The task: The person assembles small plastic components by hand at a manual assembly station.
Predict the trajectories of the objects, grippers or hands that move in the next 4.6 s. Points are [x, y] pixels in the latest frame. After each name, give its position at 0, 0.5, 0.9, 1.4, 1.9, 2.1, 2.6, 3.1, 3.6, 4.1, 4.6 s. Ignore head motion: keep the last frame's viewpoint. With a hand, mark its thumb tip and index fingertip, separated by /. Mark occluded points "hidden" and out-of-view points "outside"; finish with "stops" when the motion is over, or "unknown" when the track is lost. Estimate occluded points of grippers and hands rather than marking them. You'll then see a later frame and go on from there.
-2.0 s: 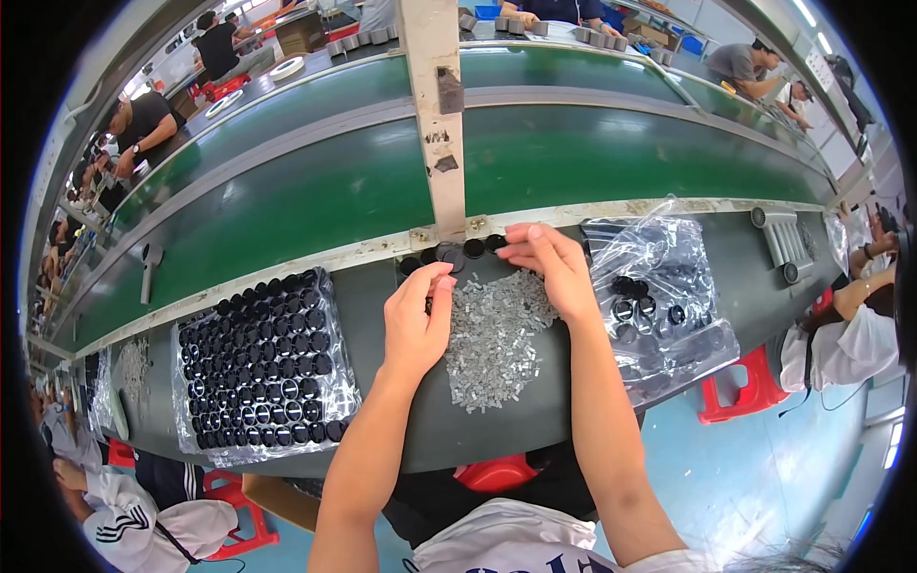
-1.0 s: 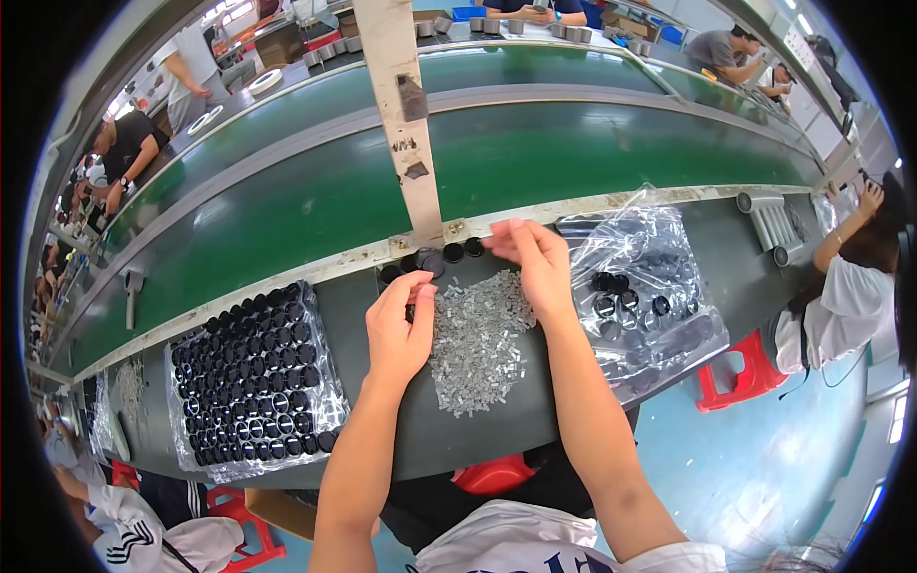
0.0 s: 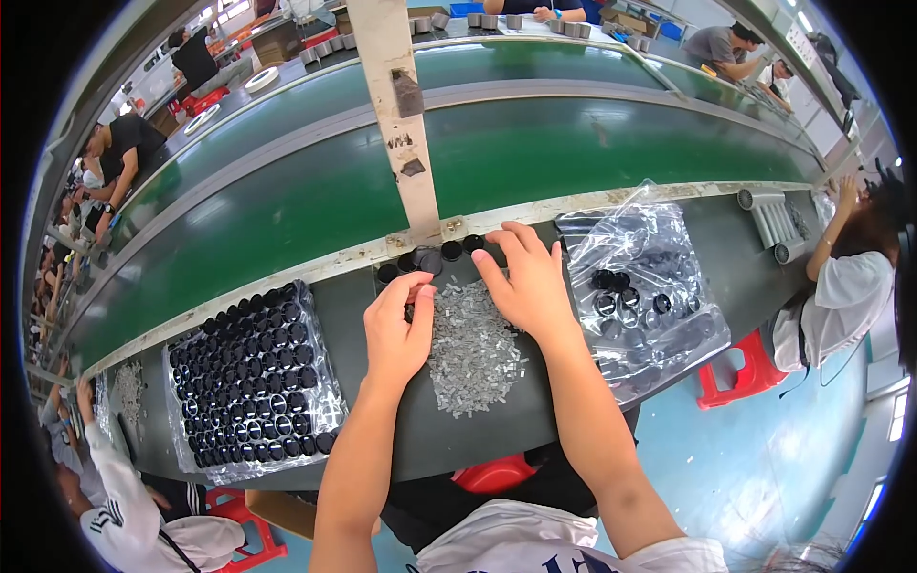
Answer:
left hand: [426, 288]/[428, 278] [428, 289]/[429, 278] [425, 288]/[427, 277] [422, 283]/[433, 278] [423, 283]/[433, 276] [421, 281]/[432, 274] [422, 280]/[432, 274] [421, 280]/[434, 275] [424, 280]/[432, 275] [407, 277]/[414, 258] [409, 279]/[410, 255]
right hand: [482, 256]/[495, 240] [478, 256]/[492, 243] [505, 228]/[496, 241] [477, 244]/[457, 274] [465, 249]/[441, 263] [496, 231]/[472, 246] [497, 233]/[463, 261] [547, 221]/[512, 245] [472, 258]/[452, 279] [459, 259]/[441, 268] [452, 263]/[432, 269]

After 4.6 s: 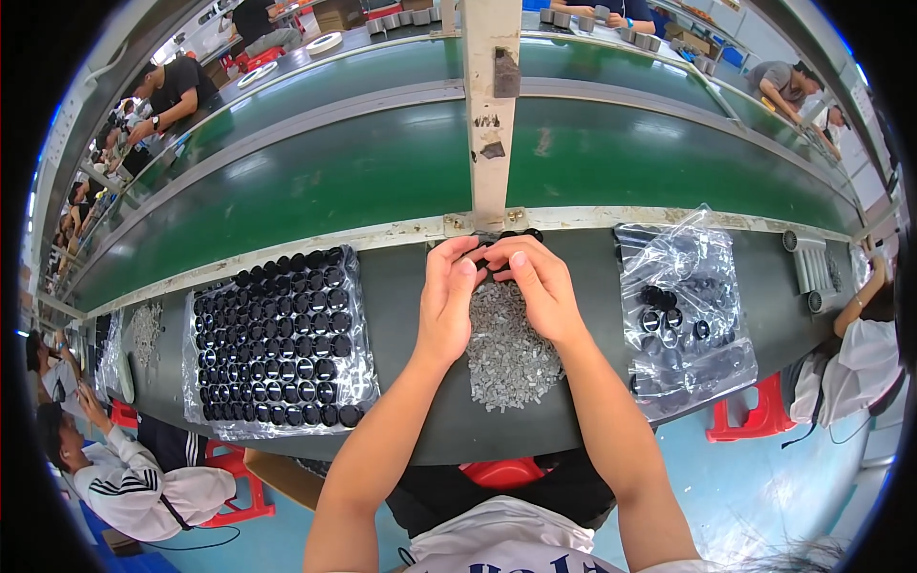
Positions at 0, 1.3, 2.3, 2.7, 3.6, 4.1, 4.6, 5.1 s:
right hand: [513, 254]/[489, 256] [532, 241]/[508, 242] [523, 252]/[485, 252] [530, 249]/[491, 248] [527, 252]/[486, 254] stops

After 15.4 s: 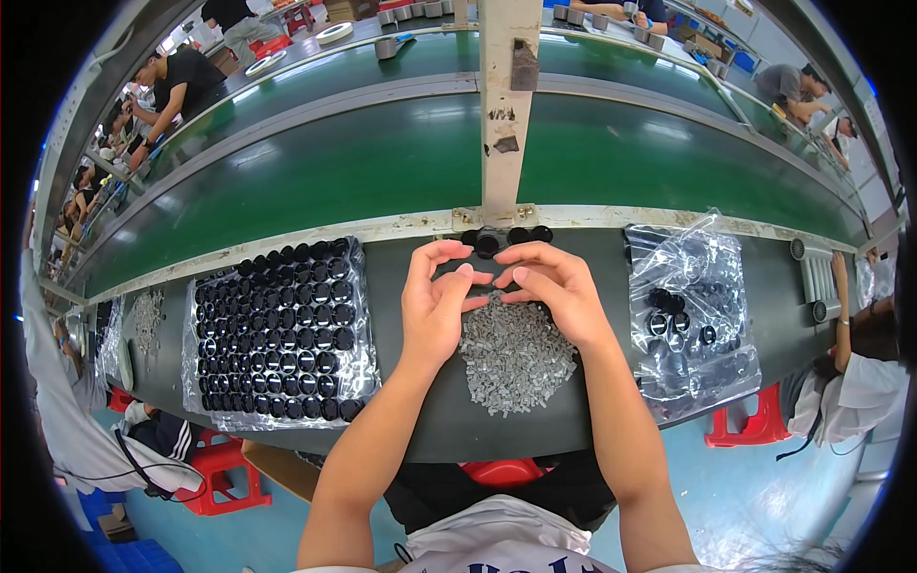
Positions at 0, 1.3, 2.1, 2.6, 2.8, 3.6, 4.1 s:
left hand: [466, 269]/[460, 246] [470, 270]/[462, 245] [472, 271]/[464, 246] [477, 273]/[473, 248] [479, 275]/[475, 249] [474, 272]/[476, 253] [475, 273]/[480, 256]
right hand: [519, 272]/[502, 258] [505, 282]/[487, 270] stops

